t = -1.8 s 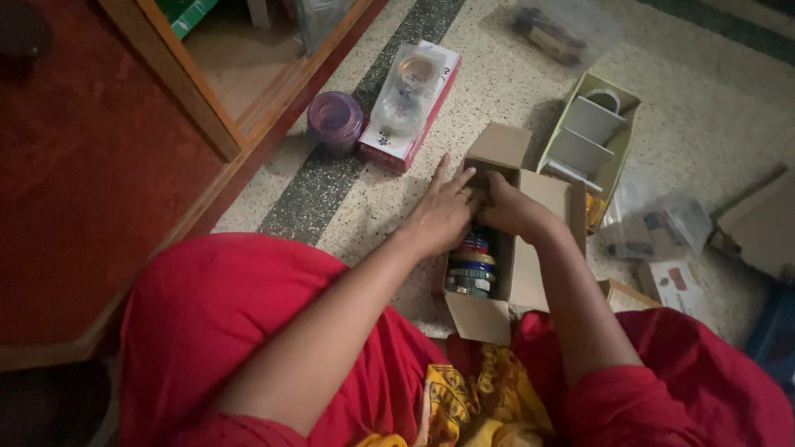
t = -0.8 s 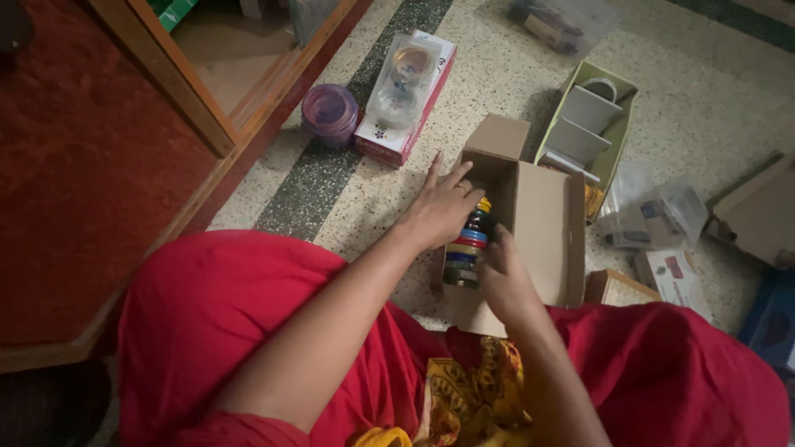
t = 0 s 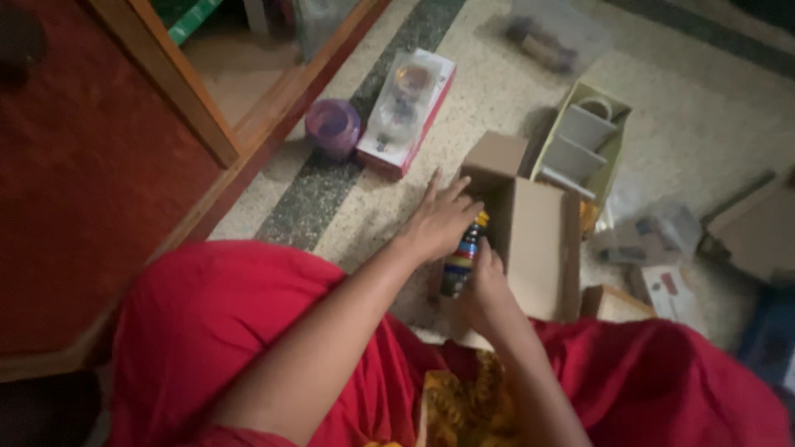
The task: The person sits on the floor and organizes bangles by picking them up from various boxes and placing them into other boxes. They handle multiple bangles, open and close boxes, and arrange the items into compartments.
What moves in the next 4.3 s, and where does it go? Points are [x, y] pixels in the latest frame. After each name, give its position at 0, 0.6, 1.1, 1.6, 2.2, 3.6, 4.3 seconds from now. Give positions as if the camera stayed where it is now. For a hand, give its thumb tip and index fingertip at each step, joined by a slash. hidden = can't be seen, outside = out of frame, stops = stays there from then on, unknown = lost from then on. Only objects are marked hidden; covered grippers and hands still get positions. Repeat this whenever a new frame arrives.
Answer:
pink cardboard bangle box: [481, 248] [483, 238] [481, 227] [477, 225] [478, 224] [478, 217] [478, 218]
row of multicolored bangles: [463, 257] [466, 260] [465, 247] [461, 247] [463, 248] [462, 234] [461, 233]
bunch of gold bangles: hidden hidden hidden hidden hidden [473, 154] [457, 175]
left hand: [459, 221]/[478, 202] [456, 221]/[474, 199] [450, 212]/[466, 190] [446, 213]/[463, 190] [449, 213]/[464, 189] [434, 165]/[441, 142] [443, 179]/[446, 152]
right hand: [459, 287]/[485, 236] [528, 278]/[555, 252] [580, 263]/[593, 255] [510, 320]/[516, 303] [510, 322]/[511, 311] [483, 154]/[476, 133] [459, 168]/[451, 146]

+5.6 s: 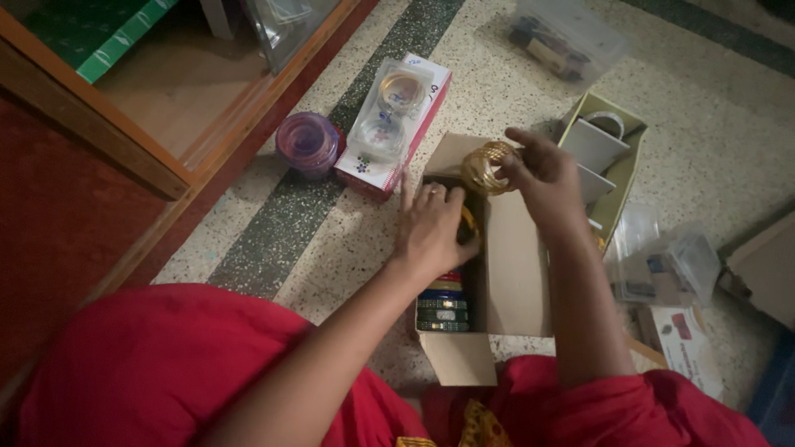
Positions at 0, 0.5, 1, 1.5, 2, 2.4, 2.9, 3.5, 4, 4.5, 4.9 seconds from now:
bunch of gold bangles: [489, 168] [482, 171] [490, 172] [498, 165] [470, 193] [452, 204] [453, 198] [449, 216] [433, 221] stops
left hand: [477, 245]/[453, 198] [460, 223]/[449, 221] [448, 215]/[444, 217] [454, 214]/[448, 214] [427, 238]/[442, 228] [444, 249]/[456, 231] [444, 238]/[446, 224] [429, 240]/[436, 242] [422, 256]/[406, 238] [433, 259]/[415, 255] [430, 255]/[414, 256]
right hand: [505, 159]/[508, 133] [494, 161]/[494, 137] [500, 160]/[503, 133] [508, 155]/[513, 126] [475, 179]/[470, 156] [463, 191]/[456, 169] [461, 192]/[454, 172] [444, 212]/[432, 196] [434, 210]/[426, 201] [428, 224]/[426, 201] [428, 224]/[430, 205]

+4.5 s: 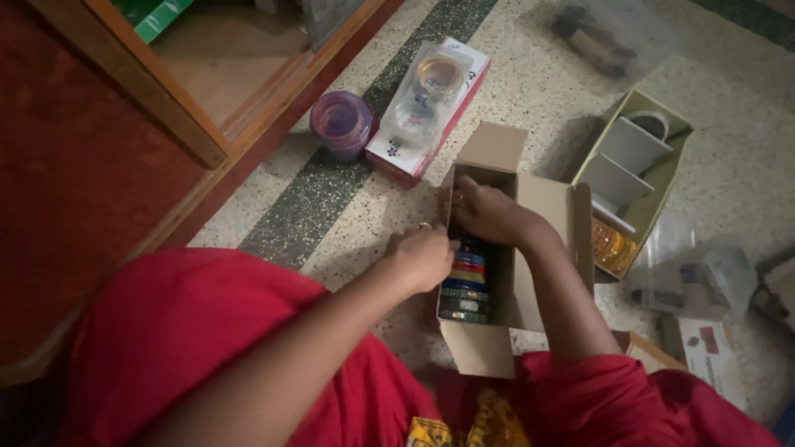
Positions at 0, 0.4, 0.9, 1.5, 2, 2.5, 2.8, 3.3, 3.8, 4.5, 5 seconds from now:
pink cardboard bangle box: [482, 248] [481, 248] [482, 248] [482, 251] [481, 250] [479, 251] [477, 249] [458, 243] [465, 243] [472, 248] [477, 250]
left hand: [455, 243]/[436, 239] [452, 240]/[435, 240] [453, 242]/[434, 240] [453, 243]/[435, 240] [455, 243]/[437, 243] [452, 235]/[435, 209] [442, 238]/[439, 211] [439, 231]/[445, 225] [441, 212]/[436, 208] [439, 241]/[428, 211] [441, 241]/[427, 210]
right hand: [452, 209]/[452, 186] [453, 209]/[456, 190] [458, 219]/[458, 191] [461, 201]/[462, 194] [464, 205]/[460, 201] [467, 194]/[457, 179] [511, 158]/[502, 139] [486, 180]/[476, 160] [442, 203]/[479, 181] [452, 205]/[490, 185] [475, 197]/[501, 184]

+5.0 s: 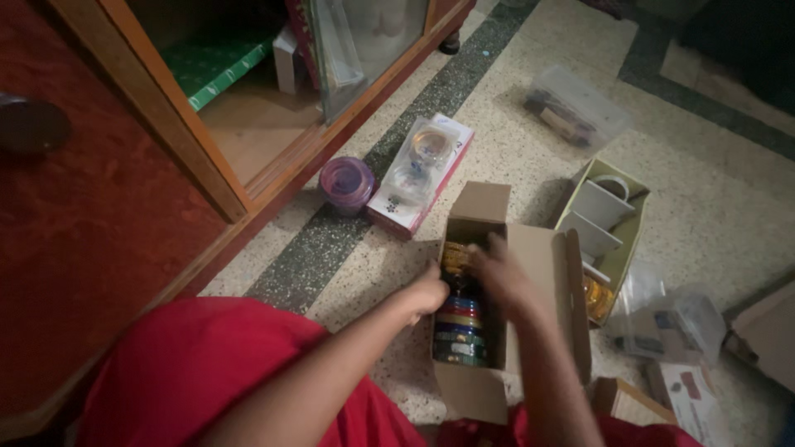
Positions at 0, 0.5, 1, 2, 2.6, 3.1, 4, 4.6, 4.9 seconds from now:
pink cardboard bangle box: [477, 298] [472, 293] [482, 287] [493, 303] [492, 300] [502, 284] [495, 307] [520, 286] [490, 219]
left hand: [444, 289]/[430, 261] [445, 283]/[438, 260] [468, 274]/[441, 253] [466, 217]/[478, 211] [474, 255]/[481, 234] [454, 275]/[467, 245] [465, 253]/[461, 243] [463, 251]/[453, 226] [442, 227]/[437, 172]
right hand: [473, 249]/[496, 238] [580, 239]/[565, 237] [492, 282]/[508, 241] [533, 416]/[539, 326] [515, 339]/[596, 303] [463, 342]/[492, 301] [448, 341]/[474, 304] [483, 355]/[500, 288] [440, 274]/[474, 228]

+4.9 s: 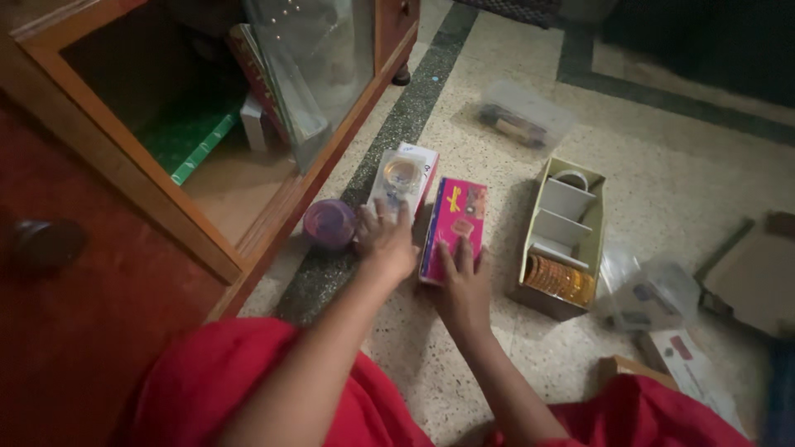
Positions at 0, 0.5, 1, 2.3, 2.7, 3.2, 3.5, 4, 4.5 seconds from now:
pink cardboard bangle box: [455, 231] [445, 188] stops
yellow-green box with dividers: [563, 236] [563, 236] [551, 230] [489, 298] [488, 297] [493, 297] [495, 297] [494, 295] [491, 287]
stack of orange bangles: [558, 279] [558, 279] [558, 279] [558, 279] [430, 335] [439, 326] [442, 318] [442, 310] [438, 291]
left hand: [416, 246]/[400, 198] [399, 233]/[400, 201] [394, 239]/[392, 202] [419, 290]/[427, 276] [423, 320]/[417, 309] [439, 362]/[422, 279] [452, 355]/[423, 277] [439, 344]/[420, 272] [436, 330]/[418, 253]
right hand: [423, 289]/[443, 242] [410, 236]/[431, 196] [508, 273]/[521, 261] [464, 360]/[459, 345] [455, 354]/[457, 338] [454, 349]/[464, 337] [461, 354]/[459, 347] [464, 365]/[458, 350] [471, 346]/[451, 328]

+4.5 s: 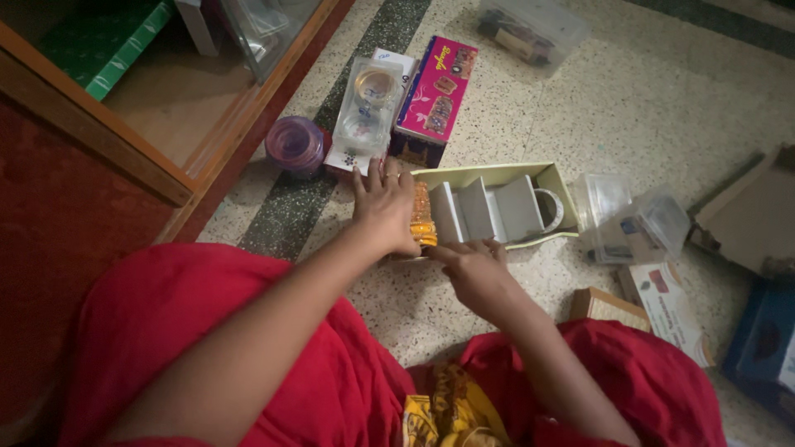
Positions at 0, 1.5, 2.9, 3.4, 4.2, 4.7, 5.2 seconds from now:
yellow-green box with dividers: [476, 212] [475, 213] [469, 218] [486, 217] [486, 217] [486, 217] [520, 192]
stack of orange bangles: [420, 216] [434, 215] [329, 220] [369, 253] [354, 229] stops
white bangle: [545, 211] [545, 211] [545, 211] [545, 211] [488, 168] [371, 285] [379, 279]
left hand: [415, 255]/[399, 172] [420, 241]/[426, 196] [326, 214]/[336, 177] [362, 249]/[369, 224] [351, 227]/[363, 186] [350, 232]/[351, 186] [356, 226]/[349, 174]
right hand: [449, 271]/[430, 253] [451, 270]/[416, 248] [434, 266]/[408, 259] [557, 236]/[531, 216] [502, 172]/[513, 160] [374, 278]/[370, 249] [444, 218]/[455, 218]

